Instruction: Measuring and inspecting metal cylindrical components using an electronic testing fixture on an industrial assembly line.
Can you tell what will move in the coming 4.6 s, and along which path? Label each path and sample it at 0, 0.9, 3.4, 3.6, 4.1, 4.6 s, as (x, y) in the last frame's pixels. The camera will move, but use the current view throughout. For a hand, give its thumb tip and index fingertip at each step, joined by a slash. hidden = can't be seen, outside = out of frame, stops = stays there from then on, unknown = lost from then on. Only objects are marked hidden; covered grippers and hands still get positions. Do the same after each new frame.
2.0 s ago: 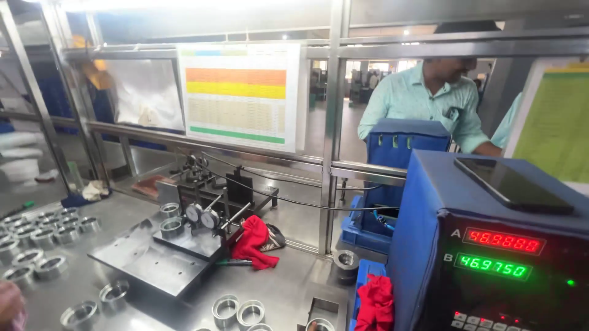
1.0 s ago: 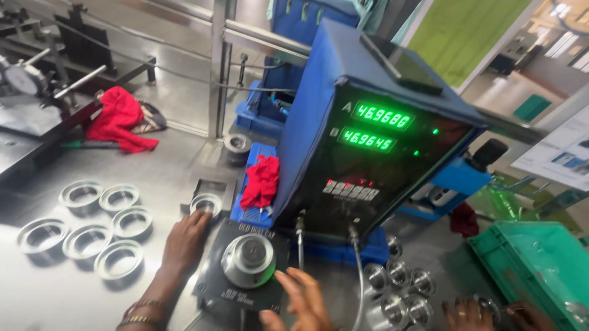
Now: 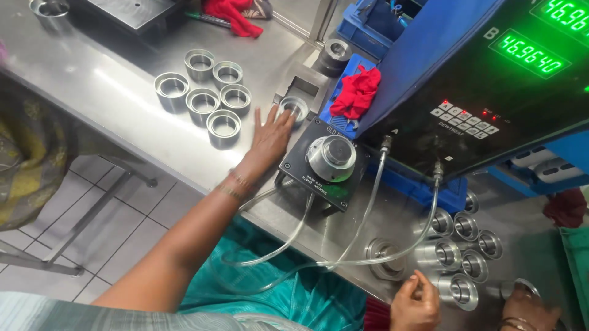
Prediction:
steel cylindrical cap: (293, 109) (220, 78) stops
steel cylindrical cap: (336, 154) (341, 153) (246, 136) (236, 128) (199, 92) (197, 95)
steel cylindrical cap: hidden hidden hidden hidden (432, 279) (424, 268)
left hand: (286, 131)/(294, 113) (353, 180)/(346, 125) (243, 130)/(239, 110) (233, 123)/(232, 105) (219, 115)/(239, 97) (261, 152)/(275, 146)
right hand: (414, 276)/(416, 271) (412, 276)/(414, 272) (449, 266)/(447, 262) (415, 276)/(414, 271) (423, 272)/(433, 264) (406, 260)/(441, 264)

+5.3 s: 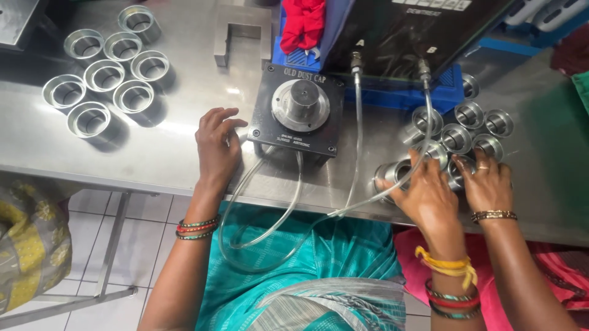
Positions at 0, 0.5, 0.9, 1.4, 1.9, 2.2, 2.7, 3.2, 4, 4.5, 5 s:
steel cylindrical cap: (401, 175) (400, 179) (431, 129) (294, 100) (306, 96) (306, 96) (306, 96) (306, 96) (307, 97) (236, 89) (245, 51)
steel cylindrical cap: hidden hidden hidden hidden (469, 182) (454, 196) (405, 178) (401, 177) (397, 131) (286, 104) (296, 101)
left hand: (232, 132)/(243, 124) (230, 134)/(242, 127) (233, 136)/(242, 130) (226, 136)/(236, 132) (232, 134)/(244, 130) (233, 134)/(244, 131) (231, 132)/(243, 129) (244, 94)/(254, 82) (318, 126)/(309, 54) (251, 107)/(229, 64) (246, 66)/(253, 62)
right hand: (384, 180)/(420, 157) (379, 182)/(413, 163) (404, 136)/(441, 107) (278, 116)/(305, 75) (444, 201)/(467, 190) (428, 197)/(459, 181) (383, 181)/(423, 159) (381, 175)/(424, 157) (385, 140)/(408, 101) (279, 122)/(293, 80) (342, 170)/(346, 139)

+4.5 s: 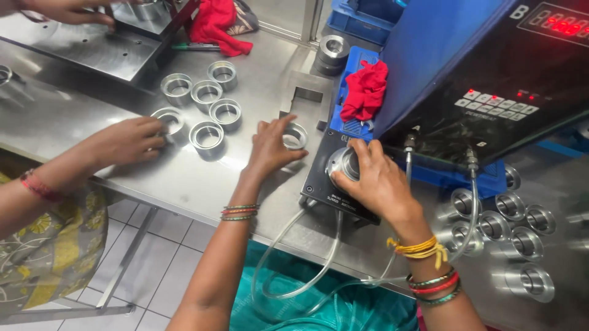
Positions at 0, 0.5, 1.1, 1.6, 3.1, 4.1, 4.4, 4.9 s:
steel cylindrical cap: (294, 137) (306, 106) (277, 119) (244, 134) (244, 134) (244, 134) (244, 134) (248, 131)
steel cylindrical cap: (348, 163) (363, 165) (363, 165) (363, 165) (373, 170) (304, 119) (303, 102) (279, 139)
steel cylindrical cap: (463, 236) (463, 236) (463, 236) (473, 250) (520, 253) (356, 164) stops
left hand: (304, 155)/(293, 116) (304, 118)/(310, 116) (278, 142)/(285, 121) (307, 137)/(312, 127) (372, 195)/(367, 143) (303, 140)/(305, 123) (298, 118)/(305, 113) (286, 152)/(268, 147)
right hand: (335, 175)/(353, 142) (391, 231)/(397, 203) (468, 272)/(470, 245) (449, 250)/(476, 229) (494, 249)/(534, 230) (361, 207)/(378, 171) (391, 250)/(395, 227) (475, 247)/(496, 229)

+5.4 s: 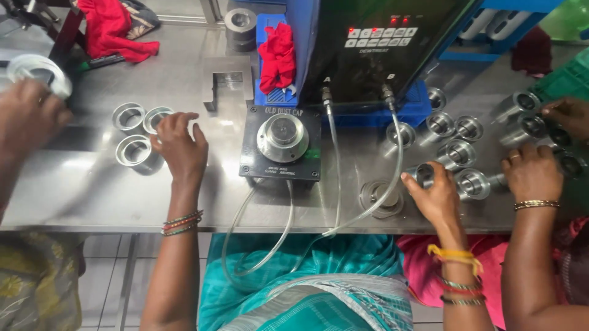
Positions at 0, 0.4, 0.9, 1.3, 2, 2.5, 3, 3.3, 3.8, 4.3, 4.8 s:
steel cylindrical cap: (283, 132) (283, 132) (297, 131) (299, 127) (241, 126) (241, 88) (227, 125) (175, 124) (159, 129) stops
steel cylindrical cap: (422, 175) (386, 191) (393, 199) (439, 157) (284, 134) (294, 125) (294, 125) (294, 125) (294, 125) (294, 125) (295, 130)
steel cylindrical cap: (399, 134) (399, 134) (399, 134) (399, 134) (399, 134) (399, 134) (399, 134) (417, 165) (388, 186) (386, 189) (427, 184)
left hand: (196, 128)/(196, 117) (206, 126)/(210, 122) (323, 163)/(292, 117) (309, 154)/(303, 99) (254, 143)/(242, 110) (239, 107)/(246, 97) (243, 135)/(226, 133) (199, 137)/(202, 113) (224, 132)/(227, 118) (293, 145)/(287, 127) (311, 152)/(287, 110)
right hand: (405, 178)/(428, 163) (374, 200)/(397, 173) (380, 209)/(399, 181) (420, 166)/(448, 132) (273, 148)/(288, 116) (359, 201)/(363, 179) (411, 160)/(413, 142) (393, 172)/(430, 149) (378, 201)/(386, 169) (370, 198)/(399, 176) (407, 182)/(440, 173)

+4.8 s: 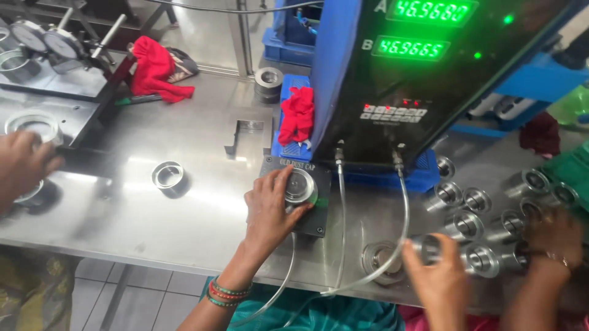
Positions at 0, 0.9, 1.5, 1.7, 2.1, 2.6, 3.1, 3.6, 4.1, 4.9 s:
steel cylindrical cap: (296, 186) (238, 168) (247, 135) (240, 136) (214, 181) (198, 183) (179, 190) stops
steel cylindrical cap: (424, 249) (284, 186) (293, 181) (293, 181) (293, 181) (293, 181) (293, 181) (297, 189) (300, 182) (249, 162)
steel cylindrical cap: hidden hidden hidden hidden (474, 251) (426, 249) (387, 251) (378, 257) (440, 215) (285, 183)
left hand: (310, 207)/(290, 166) (251, 184)/(235, 152) (248, 150)/(253, 142) (242, 153)/(243, 144) (231, 190)/(219, 176) (214, 187)/(215, 170) (221, 189)/(225, 177) (314, 213)/(293, 173) (305, 211)/(308, 154) (261, 180)/(250, 147)
right hand: (404, 245)/(437, 237) (267, 195)/(290, 163) (373, 259)/(382, 244) (403, 259)/(407, 249) (444, 249)/(490, 246) (407, 251)/(433, 233) (374, 268)/(393, 231) (363, 262)/(388, 240) (413, 213)/(448, 193) (271, 194)/(289, 163)

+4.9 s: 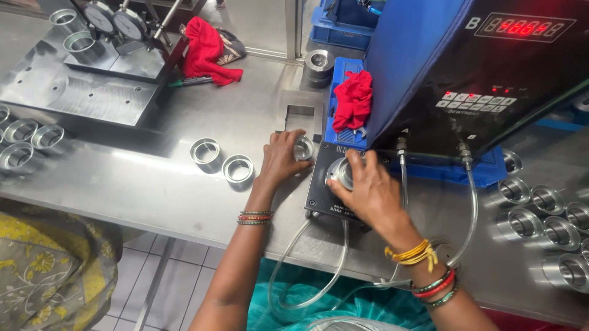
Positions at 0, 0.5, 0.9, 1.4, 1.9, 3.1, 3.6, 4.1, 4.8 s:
steel cylindrical cap: (301, 148) (303, 126) (292, 141) (256, 161) (233, 138) stops
steel cylindrical cap: (347, 172) (360, 180) (360, 180) (360, 180) (370, 179) (370, 180) (370, 179) (314, 127) (300, 132)
steel cylindrical cap: (521, 223) (521, 223) (521, 223) (521, 223) (509, 222) (444, 255) (455, 257) (383, 184) (353, 175)
left hand: (311, 166)/(302, 132) (302, 140)/(308, 133) (303, 157)/(294, 145) (271, 169)/(258, 164) (381, 193)/(362, 152) (375, 200)/(354, 152) (379, 196)/(359, 143) (336, 142)/(304, 93) (297, 149)/(301, 145)
right hand: (330, 182)/(349, 151) (393, 241)/(400, 215) (454, 260)/(461, 247) (478, 258)/(482, 244) (488, 239)/(508, 224) (441, 273)/(450, 231) (444, 245)/(477, 235) (366, 193)/(384, 157) (384, 233)/(391, 201)

